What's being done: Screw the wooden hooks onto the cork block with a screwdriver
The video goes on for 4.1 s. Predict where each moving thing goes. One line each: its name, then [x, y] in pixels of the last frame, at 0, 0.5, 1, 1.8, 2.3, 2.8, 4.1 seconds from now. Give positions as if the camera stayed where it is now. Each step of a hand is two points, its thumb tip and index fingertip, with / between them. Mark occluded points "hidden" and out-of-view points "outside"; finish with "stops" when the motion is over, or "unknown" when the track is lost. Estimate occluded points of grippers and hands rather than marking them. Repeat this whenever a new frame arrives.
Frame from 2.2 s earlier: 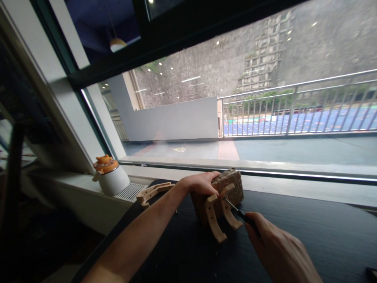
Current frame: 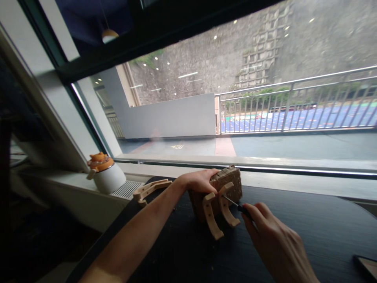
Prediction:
right hand: [247, 215]/[243, 214] [248, 218]/[243, 209] [242, 212]/[246, 225] [245, 212]/[243, 219] [256, 221]/[242, 211] [247, 217]/[242, 210] [246, 212]/[244, 219]

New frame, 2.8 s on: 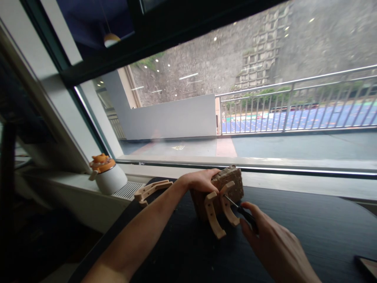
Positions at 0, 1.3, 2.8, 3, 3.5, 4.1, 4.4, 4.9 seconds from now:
cork block with two wooden hooks: [219, 196] [218, 195] [215, 180] [215, 181] [218, 182] stops
black-handled screwdriver: [243, 213] [243, 211] [245, 205] [240, 206] [241, 209] [243, 210] stops
left hand: [218, 196]/[226, 176] [217, 195]/[226, 176] [214, 190]/[211, 179] [215, 191]/[213, 183] [218, 195]/[214, 184] [220, 197]/[214, 186] [221, 199]/[216, 190] [223, 199]/[219, 192]
right hand: [247, 217]/[242, 210] [245, 213]/[244, 220] [250, 214]/[244, 201] [245, 217]/[239, 201] [246, 218]/[238, 202] [247, 213]/[243, 210] [247, 217]/[241, 211] [247, 217]/[245, 210]

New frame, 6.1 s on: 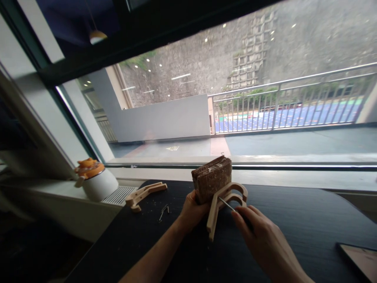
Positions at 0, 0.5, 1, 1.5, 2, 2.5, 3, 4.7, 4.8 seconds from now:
cork block with two wooden hooks: [214, 184] [212, 183] [210, 183] [211, 183] [215, 185] [208, 188] [205, 186] hidden [202, 184]
black-handled screwdriver: [240, 215] [239, 213] [239, 212] [239, 212] [241, 217] [370, 250] outside hidden [314, 279]
left hand: [218, 203]/[213, 195] [217, 203]/[212, 194] [216, 201]/[212, 193] [216, 200]/[212, 194] [217, 201]/[213, 194] [205, 198]/[203, 189] [204, 196]/[205, 192] unknown
right hand: [235, 214]/[234, 215] [239, 213]/[234, 212] [244, 216]/[235, 207] [239, 214]/[235, 209] [240, 218]/[239, 225] outside/[353, 242] outside/[367, 258] unknown

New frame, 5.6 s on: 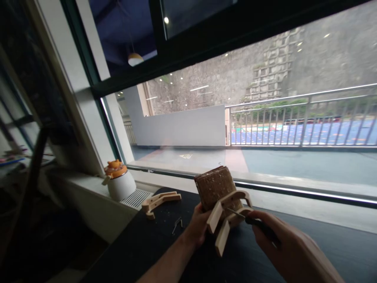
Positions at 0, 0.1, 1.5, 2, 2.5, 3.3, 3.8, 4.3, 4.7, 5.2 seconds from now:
left hand: [222, 210]/[220, 202] [223, 212]/[219, 204] [231, 218]/[224, 204] [230, 216]/[223, 207] stops
right hand: [255, 227]/[247, 215] [254, 227]/[246, 216] [255, 228]/[246, 220] [251, 225]/[247, 225] [253, 225]/[245, 222] [247, 223]/[247, 235] [254, 224]/[248, 222] [254, 229]/[247, 218] [251, 219]/[252, 231] [257, 225]/[251, 221]

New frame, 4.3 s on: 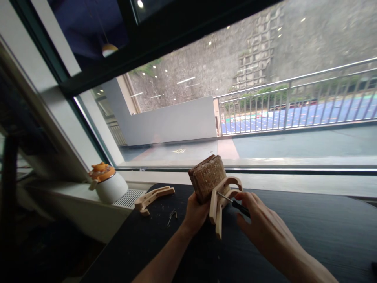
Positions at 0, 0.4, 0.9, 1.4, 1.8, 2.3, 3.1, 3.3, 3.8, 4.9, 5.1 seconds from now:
cork block with two wooden hooks: [210, 182] [210, 182] [212, 183] [208, 185] [223, 201] [235, 239] [231, 244] [232, 247] [231, 246] [231, 249] [232, 249]
black-handled screwdriver: [237, 205] [237, 204] [239, 202] [241, 205] [261, 186] [260, 203] [242, 213] [244, 210] [243, 214] [233, 212] [236, 214]
left hand: [220, 200]/[214, 192] [221, 201]/[215, 194] [221, 201]/[215, 194] [215, 196]/[212, 192] [218, 195]/[227, 195] [193, 241]/[196, 246] [230, 221]/[232, 219] [237, 228]/[244, 230] [233, 226]/[244, 228] [241, 235]/[249, 236] [240, 236]/[249, 237]
right hand: [241, 209]/[234, 201] [237, 201]/[239, 211] [243, 205]/[238, 202] [238, 203]/[235, 209] [256, 191]/[253, 187] [255, 203]/[254, 202] [241, 216]/[243, 221] [246, 216]/[247, 219] [247, 216]/[247, 222] [239, 206]/[241, 215] [237, 202]/[244, 210]

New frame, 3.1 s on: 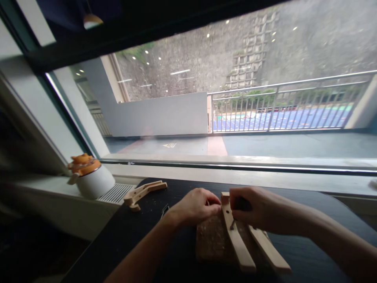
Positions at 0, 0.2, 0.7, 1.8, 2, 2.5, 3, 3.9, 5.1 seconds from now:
black-handled screwdriver: [239, 208] [240, 206] [238, 209] [230, 208] [232, 209] [234, 208] [234, 210] [234, 214] [234, 209]
left hand: [226, 216]/[227, 214] [231, 222]/[237, 224] [227, 220]/[236, 222] [235, 229]/[241, 229] [234, 230]/[241, 230] [233, 228]/[241, 229] [235, 232]/[241, 231] [240, 229]/[240, 233] [236, 228]/[241, 230]
right hand: [238, 212]/[239, 216] [242, 212]/[242, 214] [243, 212]/[243, 217] [236, 203]/[238, 211] [234, 198]/[240, 206] [233, 197]/[242, 206] [233, 198]/[243, 208] [236, 203]/[243, 211] [237, 199]/[241, 211]

